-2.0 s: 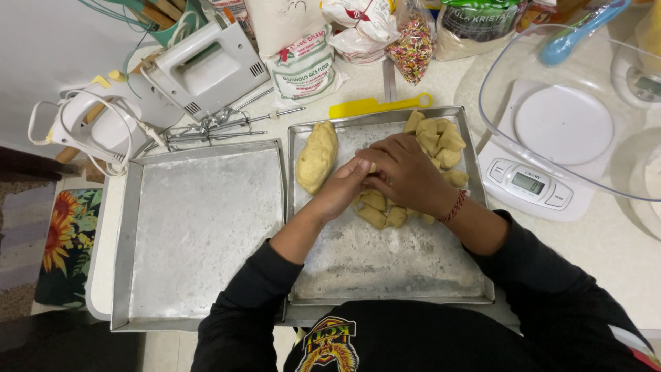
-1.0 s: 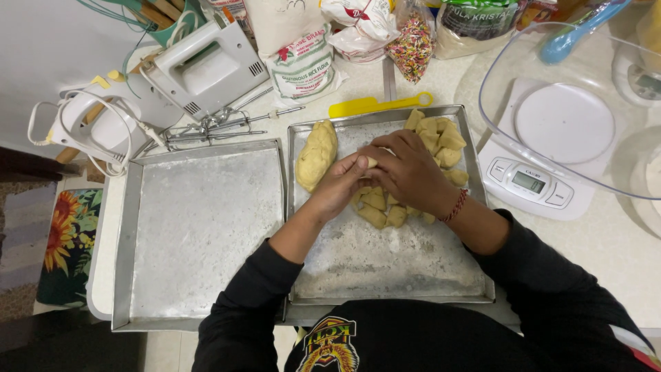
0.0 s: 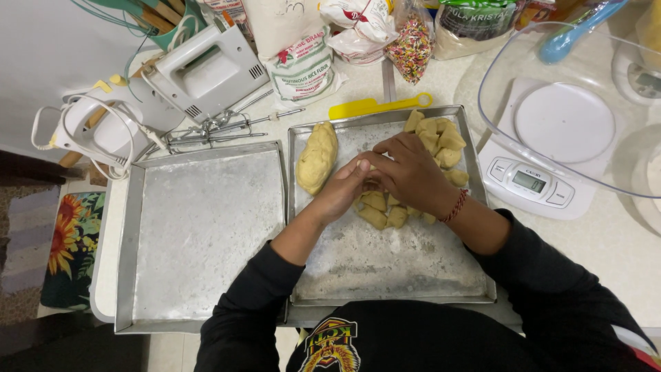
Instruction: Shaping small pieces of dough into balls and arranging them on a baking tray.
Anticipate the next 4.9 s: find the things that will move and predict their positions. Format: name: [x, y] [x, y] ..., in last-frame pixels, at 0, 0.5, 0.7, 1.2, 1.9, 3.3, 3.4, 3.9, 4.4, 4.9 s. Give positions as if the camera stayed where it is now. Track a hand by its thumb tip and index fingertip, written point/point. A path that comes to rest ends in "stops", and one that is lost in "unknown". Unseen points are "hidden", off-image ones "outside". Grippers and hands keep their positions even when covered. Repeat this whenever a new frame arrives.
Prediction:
right hand: [366, 172]/[368, 157] [364, 170]/[361, 153] [364, 172]/[366, 157] [366, 170]/[362, 149] [364, 170]/[366, 152] [362, 171]/[363, 152] [364, 168]/[363, 151] [364, 170]/[357, 136] [365, 169]/[373, 161] [362, 177]/[365, 159]

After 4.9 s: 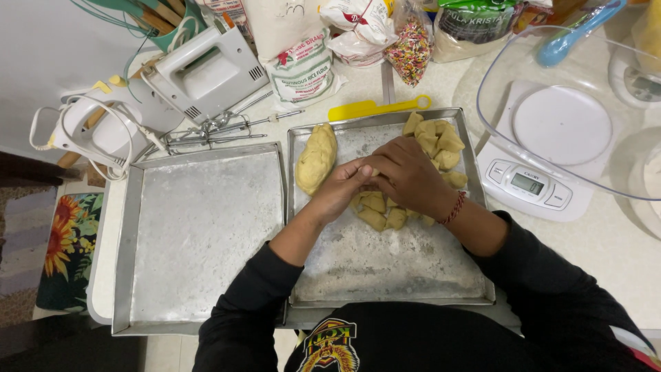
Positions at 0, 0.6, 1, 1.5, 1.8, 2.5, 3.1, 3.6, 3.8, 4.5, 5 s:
left hand: [371, 165]/[381, 158] [367, 160]/[380, 160] [368, 164]/[372, 171] [365, 158]/[376, 162] [365, 159]/[386, 153] [369, 164]/[381, 158] [368, 161]/[384, 158] [366, 162]/[384, 158] [362, 159]/[382, 154] [364, 156]/[384, 164] [366, 156]/[387, 165]
right hand: [362, 178]/[365, 161] [363, 175]/[367, 160] [364, 182]/[370, 169] [365, 169]/[360, 146] [364, 173]/[364, 154] stops

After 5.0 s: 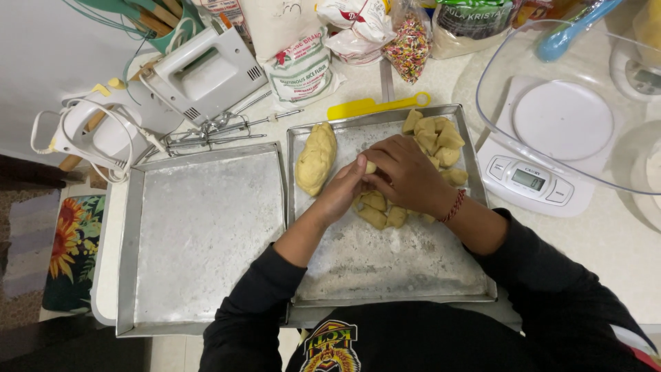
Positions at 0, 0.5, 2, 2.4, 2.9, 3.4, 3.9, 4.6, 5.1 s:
small yellow dough ball: [370, 167] [370, 176] [364, 148] [366, 149] [367, 151] [367, 148] [370, 149] [375, 145] [365, 155]
left hand: [364, 153]/[386, 163] [365, 161]/[385, 171] [342, 114]/[369, 153] [348, 118]/[378, 141] [350, 121]/[376, 152] [351, 114]/[378, 148] [351, 120]/[378, 152] [362, 122]/[384, 142] [352, 119]/[382, 134]
right hand: [361, 176]/[364, 155] [363, 184]/[362, 163] [358, 160]/[357, 140] [365, 156]/[364, 140] [362, 157]/[362, 144] [361, 155]/[362, 137] [361, 155]/[362, 140] [369, 147]/[369, 133] [361, 155]/[357, 146]

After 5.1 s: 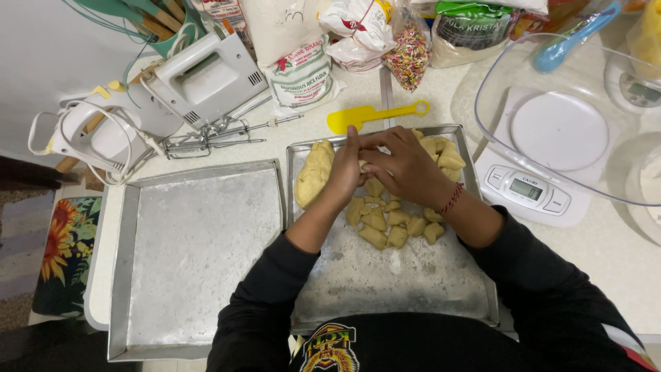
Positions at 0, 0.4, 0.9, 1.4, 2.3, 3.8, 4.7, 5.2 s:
small yellow dough ball: [364, 163] [363, 161] [366, 157] [366, 152] [373, 149] [372, 151] stops
left hand: [351, 127]/[380, 143] [346, 125]/[370, 166] [349, 125]/[378, 137] [348, 126]/[374, 159] [364, 133]/[389, 143] [363, 129]/[395, 140] [361, 131]/[382, 143] [365, 132]/[383, 141]
right hand: [360, 164]/[356, 154] [358, 168]/[364, 161] [361, 166]/[363, 145] [367, 154]/[362, 140] [367, 153]/[363, 132] [367, 157]/[368, 138] [359, 166]/[366, 134] [366, 161]/[369, 141]

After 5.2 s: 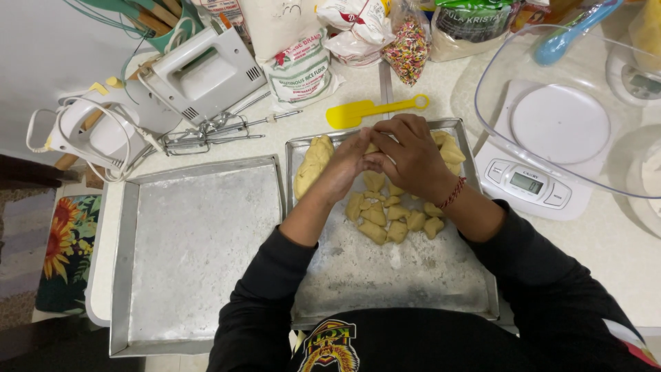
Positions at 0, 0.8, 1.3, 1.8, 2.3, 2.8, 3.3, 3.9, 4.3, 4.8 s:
small yellow dough ball: [371, 149] [370, 151] [366, 153] [363, 155] [370, 154] [365, 154] [358, 153] [358, 160] [357, 155] hidden
left hand: [366, 127]/[384, 136] [362, 125]/[373, 157] [366, 128]/[384, 148] [352, 125]/[379, 144] [359, 125]/[379, 159] [354, 118]/[380, 145] [341, 119]/[370, 155] [340, 118]/[373, 137] [342, 116]/[362, 157] [355, 122]/[392, 165]
right hand: [366, 156]/[370, 136] [363, 157]/[366, 140] [362, 161]/[367, 152] [361, 159]/[363, 152] [373, 149]/[368, 141] [362, 159]/[362, 141] [359, 161]/[359, 143] [358, 161]/[357, 146] [361, 160]/[360, 151] [366, 150]/[365, 141]

